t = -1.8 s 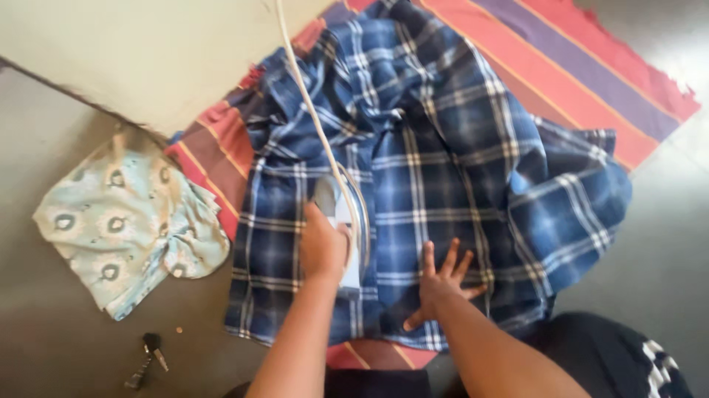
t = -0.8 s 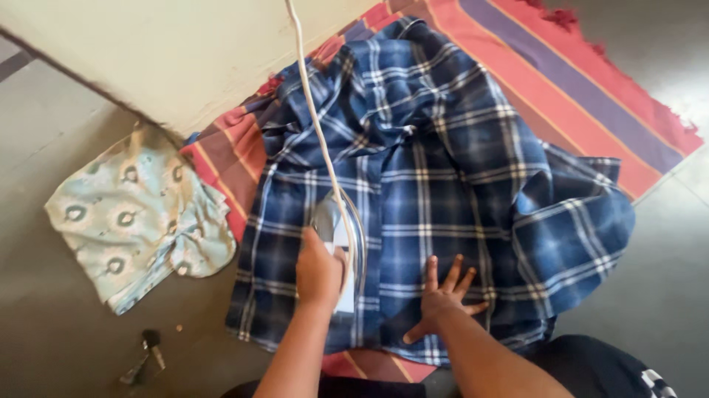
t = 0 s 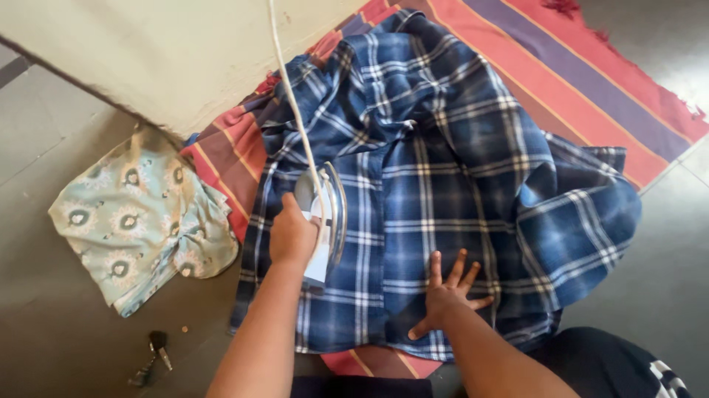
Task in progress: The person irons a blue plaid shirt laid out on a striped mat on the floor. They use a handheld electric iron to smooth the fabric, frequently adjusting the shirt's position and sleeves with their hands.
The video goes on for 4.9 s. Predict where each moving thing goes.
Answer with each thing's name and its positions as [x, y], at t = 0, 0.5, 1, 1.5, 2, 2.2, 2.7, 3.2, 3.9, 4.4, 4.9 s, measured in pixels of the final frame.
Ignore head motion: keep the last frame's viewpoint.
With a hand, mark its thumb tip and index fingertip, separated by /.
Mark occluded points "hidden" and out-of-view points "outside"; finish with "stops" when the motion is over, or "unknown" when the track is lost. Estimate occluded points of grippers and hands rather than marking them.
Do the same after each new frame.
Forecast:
white and grey electric iron: [320, 223] [316, 290] [300, 226] [328, 273] [351, 244] [354, 223] [348, 288] [354, 214] [334, 295] [291, 227] [335, 292]
left hand: [314, 218]/[292, 202] [310, 289]/[286, 273] [293, 214]/[269, 207] [321, 269]/[295, 256] [347, 239]/[329, 219] [350, 216]/[331, 202] [347, 290]/[323, 270] [347, 207]/[328, 191] [332, 299]/[304, 282] [281, 216]/[258, 204] [333, 288]/[309, 270]

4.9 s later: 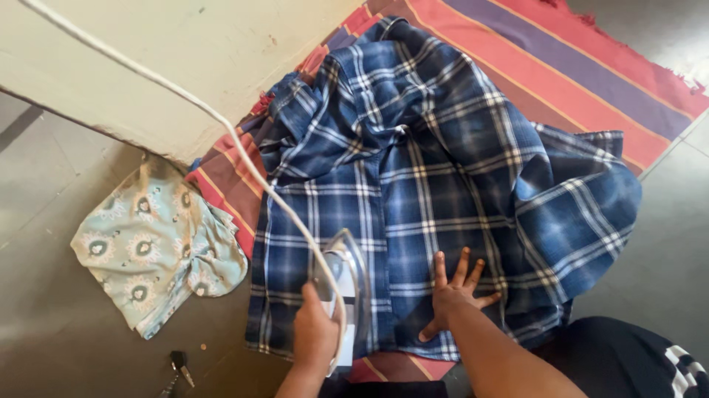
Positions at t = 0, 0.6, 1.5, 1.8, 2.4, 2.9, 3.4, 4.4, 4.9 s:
white and grey electric iron: [341, 301] [359, 217] [348, 315] [344, 312] [318, 256] [316, 215] [297, 258] [288, 213] [301, 314]
left hand: [340, 296]/[315, 281] [353, 206]/[330, 196] [280, 320]/[269, 310] [269, 311]/[259, 304] [272, 290]/[273, 287] [249, 309]/[257, 290] [252, 311]/[262, 283] stops
right hand: [417, 338]/[441, 251] [420, 336]/[443, 247] [389, 284]/[392, 266] [344, 328]/[374, 278] [330, 254]/[331, 223] [331, 209]/[324, 175] [306, 256]/[306, 228] [263, 190]/[294, 188] [291, 313]/[317, 287]

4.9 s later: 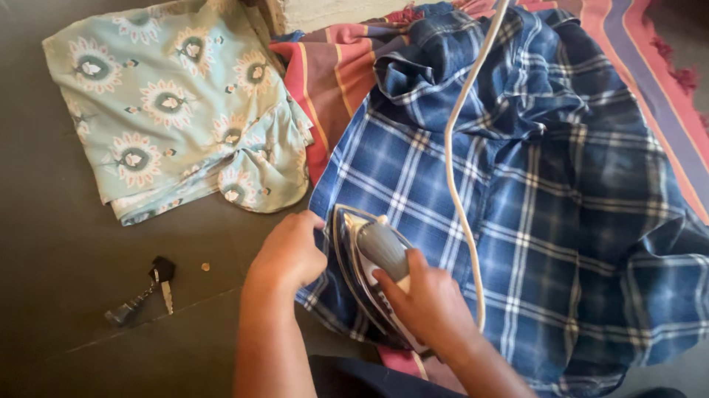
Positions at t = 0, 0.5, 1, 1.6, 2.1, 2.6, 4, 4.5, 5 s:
white and grey electric iron: [382, 279] [373, 170] [381, 265] [417, 192] [458, 269] [518, 232] [582, 207] [548, 339] [566, 205]
left hand: [307, 255]/[319, 223] [312, 257]/[321, 224] [314, 260]/[324, 232] [331, 256]/[337, 228] [387, 257]/[392, 235] [430, 290]/[437, 217] [431, 289]/[467, 243] stops
right hand: [378, 273]/[404, 254] [369, 142]/[396, 143] [379, 259]/[405, 242] [412, 164]/[439, 155] [459, 261]/[488, 259] [523, 213]/[550, 220] [596, 177]/[612, 194] [553, 330]/[577, 334] [577, 173]/[598, 190]

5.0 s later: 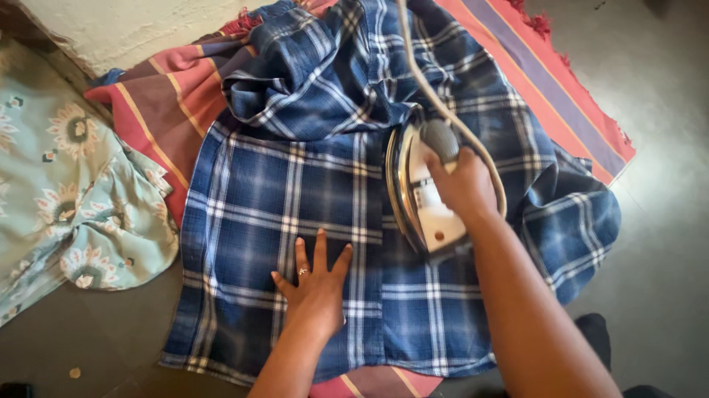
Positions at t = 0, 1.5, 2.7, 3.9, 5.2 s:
white and grey electric iron: [428, 188] [450, 274] [436, 295] [437, 314] [431, 256]
left hand: [320, 309]/[349, 247] [321, 302]/[344, 248] [252, 247]/[201, 215] [352, 304]/[347, 237] [348, 304]/[343, 240]
right hand: [426, 156]/[452, 165] [453, 256]/[479, 255] [437, 279]/[464, 281] [438, 307]/[466, 304] [438, 247]/[466, 228]

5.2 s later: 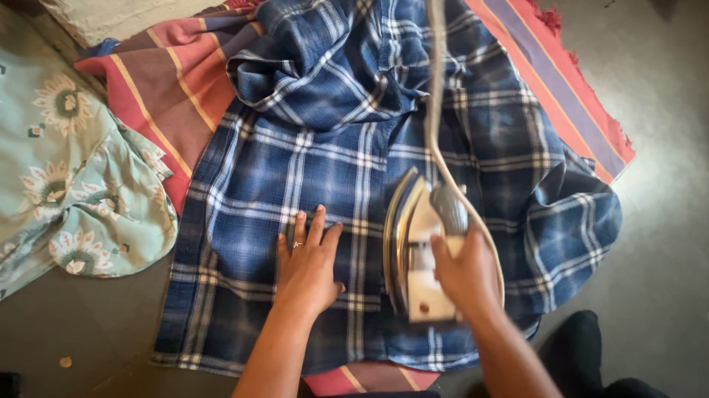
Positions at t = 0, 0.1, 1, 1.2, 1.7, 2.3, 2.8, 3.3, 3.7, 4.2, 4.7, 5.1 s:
white and grey electric iron: [425, 248] [427, 220] [430, 293] [429, 302] [430, 317] [438, 290] [446, 196] [447, 243] [429, 308] [439, 256] [440, 180] [435, 251]
right hand: [434, 239]/[462, 221] [434, 202]/[459, 191] [434, 287]/[459, 273] [435, 300]/[463, 285] [436, 319]/[469, 294] [453, 288]/[479, 258] [460, 184]/[488, 166] [454, 229]/[485, 230] [440, 305]/[474, 281] [456, 249]/[485, 221] [448, 162]/[487, 147] [440, 247]/[456, 236]

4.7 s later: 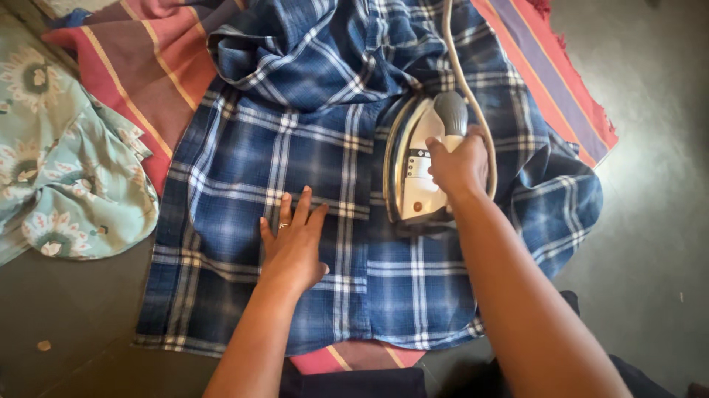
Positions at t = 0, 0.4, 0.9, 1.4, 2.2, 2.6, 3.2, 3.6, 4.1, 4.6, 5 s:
white and grey electric iron: [425, 161] [420, 230] [424, 257] [374, 252] [332, 207] [328, 287] [275, 240] [276, 289] [265, 232] [398, 263] [409, 206]
left hand: [323, 273]/[324, 206] [315, 269]/[324, 208] [305, 260]/[316, 203] [264, 256]/[227, 180] [232, 245]/[213, 186] [218, 219]/[217, 187] [159, 177]/[172, 159] [90, 183]/[79, 166] [202, 205]/[209, 183] [344, 259]/[336, 209] [354, 285]/[350, 214]
right hand: [433, 143]/[470, 128] [425, 226]/[441, 216] [433, 240]/[454, 239] [387, 246]/[408, 221] [331, 187]/[358, 175] [336, 300]/[357, 261] [272, 244]/[297, 220] [269, 329]/[289, 287] [255, 220]/[292, 205] [399, 250]/[431, 246] [412, 184]/[441, 190]

